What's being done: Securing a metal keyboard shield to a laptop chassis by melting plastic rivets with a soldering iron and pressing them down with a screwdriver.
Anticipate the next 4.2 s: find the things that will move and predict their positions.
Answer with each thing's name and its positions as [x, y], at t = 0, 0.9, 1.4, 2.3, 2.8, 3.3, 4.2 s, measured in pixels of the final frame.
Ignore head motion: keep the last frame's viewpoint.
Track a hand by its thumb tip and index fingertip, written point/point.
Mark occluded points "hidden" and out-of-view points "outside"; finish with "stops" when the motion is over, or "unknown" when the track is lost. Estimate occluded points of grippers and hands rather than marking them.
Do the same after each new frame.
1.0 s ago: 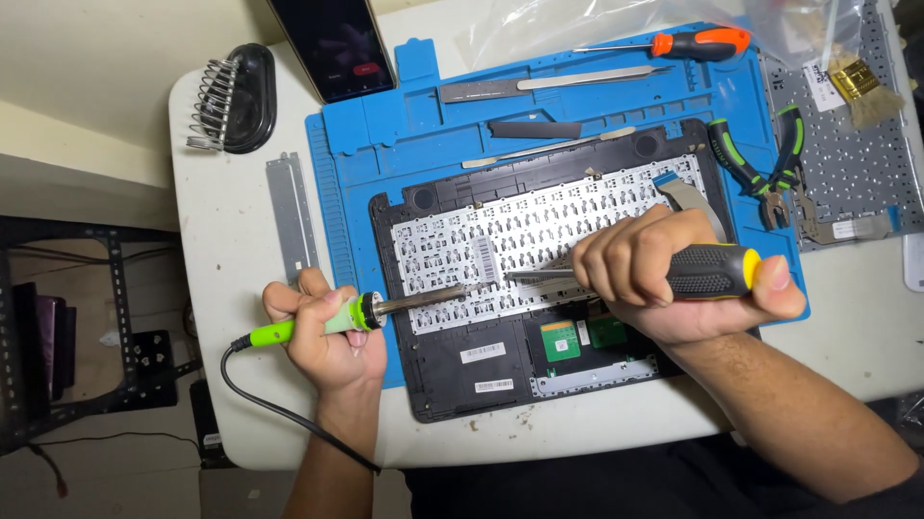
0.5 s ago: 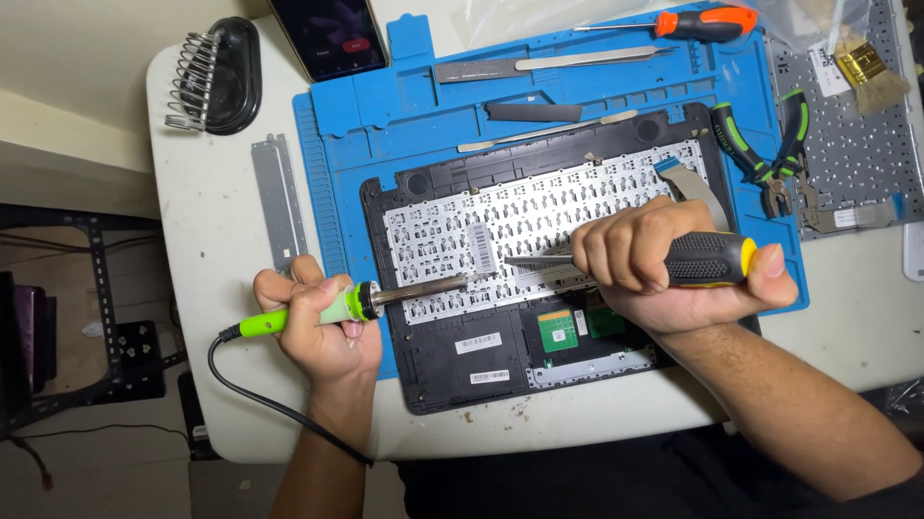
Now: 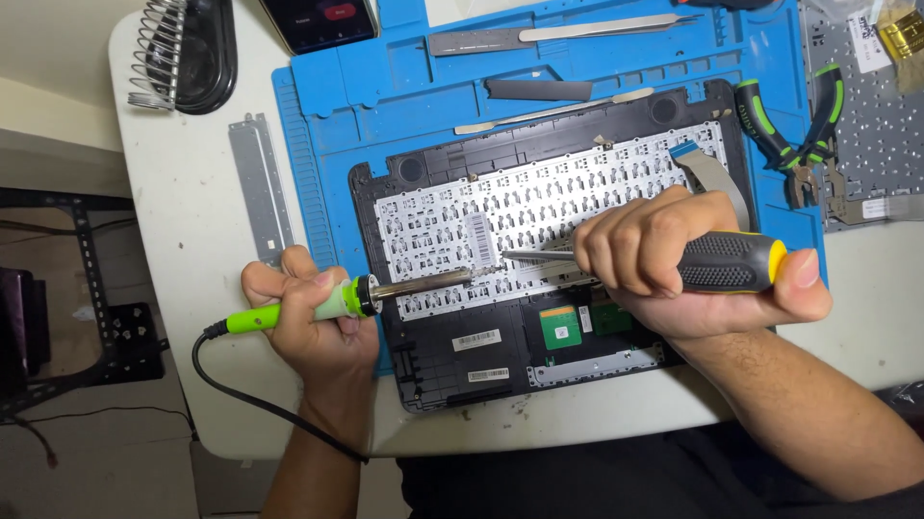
green corded soldering iron: [348, 298] [368, 296] [370, 292] [373, 293] stops
black and yellow screwdriver: [684, 261] [670, 260] [669, 261] [666, 257] stops
left hand: [327, 283]/[297, 313] [345, 279]/[307, 307] [347, 280]/[311, 314] [350, 281]/[312, 312] [345, 287]/[316, 313] stops
right hand: [811, 266]/[674, 291] [780, 280]/[669, 302] [770, 271]/[671, 293] [767, 264]/[664, 291] [756, 283]/[670, 287] [750, 281]/[671, 291] [747, 271]/[673, 290]

